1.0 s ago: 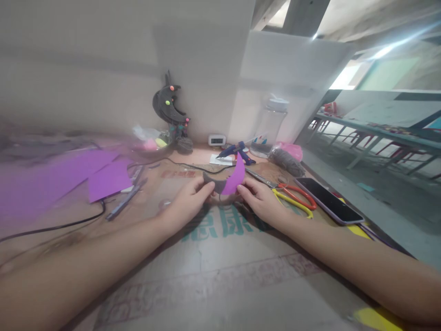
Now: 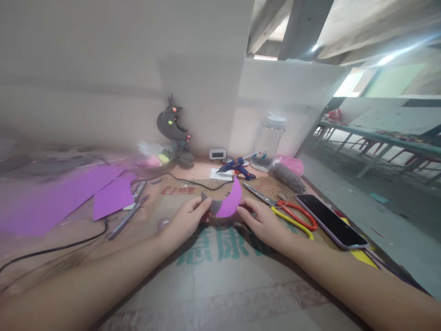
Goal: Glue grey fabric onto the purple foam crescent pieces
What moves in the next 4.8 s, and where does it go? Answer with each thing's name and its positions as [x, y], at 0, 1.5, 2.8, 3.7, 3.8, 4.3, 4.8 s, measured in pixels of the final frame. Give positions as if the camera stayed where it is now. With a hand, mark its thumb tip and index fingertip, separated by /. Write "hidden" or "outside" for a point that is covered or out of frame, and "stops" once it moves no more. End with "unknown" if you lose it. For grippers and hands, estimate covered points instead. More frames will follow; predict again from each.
blue hot glue gun: [235, 165] [234, 165] [258, 230] stops
right hand: [237, 209]/[232, 211] [235, 172]/[237, 169] [250, 235]/[252, 230] [248, 233]/[258, 238] stops

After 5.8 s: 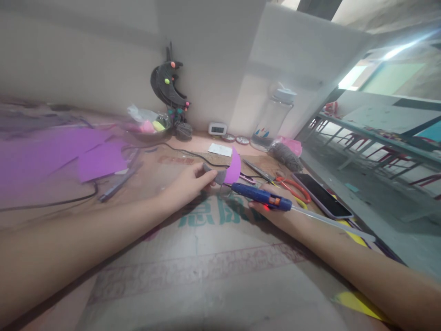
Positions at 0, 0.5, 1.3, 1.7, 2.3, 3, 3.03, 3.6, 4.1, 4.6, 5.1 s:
blue hot glue gun: [262, 196] [263, 193] [265, 190] [266, 189] [266, 188] [269, 191] [269, 191] [267, 190] [266, 189] [267, 189] [263, 191]
right hand: [250, 200]/[257, 202] [250, 197]/[258, 201] [254, 195]/[257, 195] [253, 195]/[255, 194] [254, 193]/[257, 193] [257, 194]/[262, 198] [256, 194]/[262, 198] [254, 194]/[260, 198] [255, 193]/[258, 196] [255, 192]/[259, 195] [252, 196]/[258, 199]

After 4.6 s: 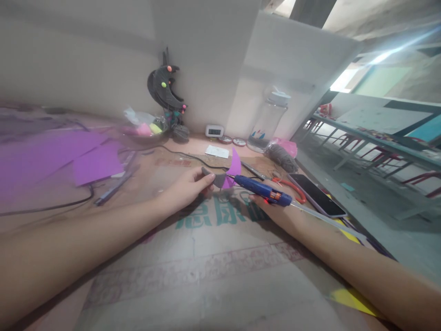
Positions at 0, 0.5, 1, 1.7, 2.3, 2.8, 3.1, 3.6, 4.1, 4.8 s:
purple and grey crescent piece: [230, 175] [228, 174] [228, 172] [228, 171] [232, 181] [232, 182] [233, 182] [229, 177] [225, 168] [229, 199]
blue hot glue gun: [263, 189] [259, 191] [256, 196] [269, 195] [259, 141] [233, 141] stops
left hand: [217, 176]/[213, 186] [216, 174]/[211, 185] [216, 174]/[211, 183] [215, 172]/[212, 181] [218, 177]/[213, 187] [219, 178]/[213, 189] [218, 178]/[213, 190] [216, 174]/[211, 184] [212, 168]/[208, 175] [220, 188]/[225, 191]
right hand: [251, 193]/[255, 196] [248, 196]/[255, 200] [245, 201]/[253, 203] [253, 200]/[259, 199] [253, 149]/[254, 153] [232, 148]/[234, 146] [242, 153]/[245, 145] [247, 161]/[246, 152] [220, 206]/[218, 202] [236, 193]/[232, 193]

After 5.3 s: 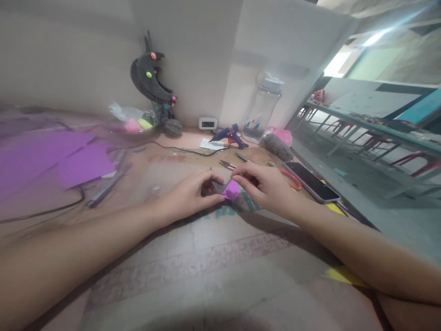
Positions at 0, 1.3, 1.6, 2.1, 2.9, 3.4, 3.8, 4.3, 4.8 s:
left hand: [226, 197]/[224, 185] [226, 204]/[225, 192] [227, 208]/[226, 194] [227, 207]/[226, 187] [218, 182]/[218, 183] [215, 177]/[216, 177] [217, 180]/[218, 181] [216, 182]/[219, 182] [215, 179]/[217, 164]
right hand: [235, 179]/[232, 180] [244, 167]/[244, 169] [246, 163]/[246, 168] [245, 163]/[246, 165] [242, 176]/[241, 178] [231, 186]/[222, 171] [228, 180]/[225, 181] [227, 187]/[227, 190] [232, 191]/[222, 183]

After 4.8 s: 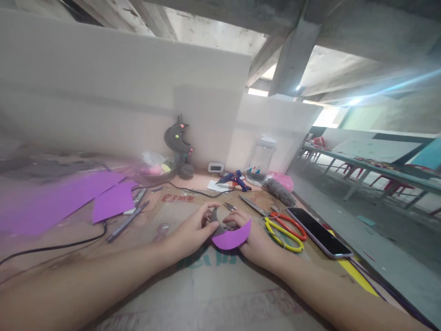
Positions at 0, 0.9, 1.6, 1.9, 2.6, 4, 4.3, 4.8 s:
purple and grey crescent piece: [229, 236] [231, 241] [231, 239] [230, 238] [230, 235] [233, 237] [232, 238] [224, 219]
left hand: [218, 221]/[220, 207] [222, 226]/[226, 226] [222, 231]/[229, 216] [220, 225]/[228, 216] [215, 218]/[225, 214] [220, 226]/[229, 221] [219, 222]/[227, 223] [209, 209]/[215, 205]
right hand: [234, 236]/[224, 226] [229, 238]/[224, 231] [230, 238]/[223, 231] [233, 234]/[224, 228] [229, 234]/[225, 225] [228, 227]/[228, 229] [227, 227]/[227, 229] [245, 209]/[237, 214]

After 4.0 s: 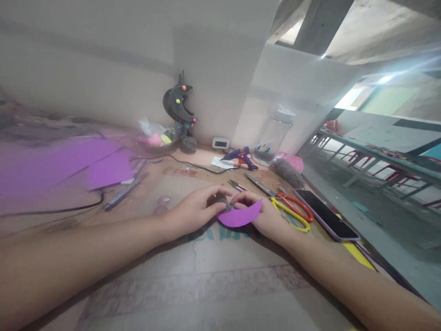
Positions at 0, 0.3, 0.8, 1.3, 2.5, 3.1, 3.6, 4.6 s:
purple and grey crescent piece: [238, 215] [238, 215] [230, 197] [238, 195] [240, 195] [242, 195] [240, 197] [235, 189]
small pink thread snips: [238, 186] [238, 186] [238, 186] [238, 186] [238, 186] [238, 186] [238, 186] [248, 190]
left hand: [226, 203]/[235, 199] [224, 199]/[233, 200] [214, 185]/[220, 181] [224, 192]/[222, 173] [228, 200]/[224, 210] [228, 197]/[227, 205] [227, 199]/[219, 212] [225, 192]/[217, 206]
right hand: [233, 205]/[233, 206] [233, 205]/[232, 206] [254, 187]/[244, 193] [241, 196]/[241, 207] [238, 197]/[241, 209] [242, 195]/[242, 207] [238, 198]/[239, 209] [250, 193]/[242, 189]

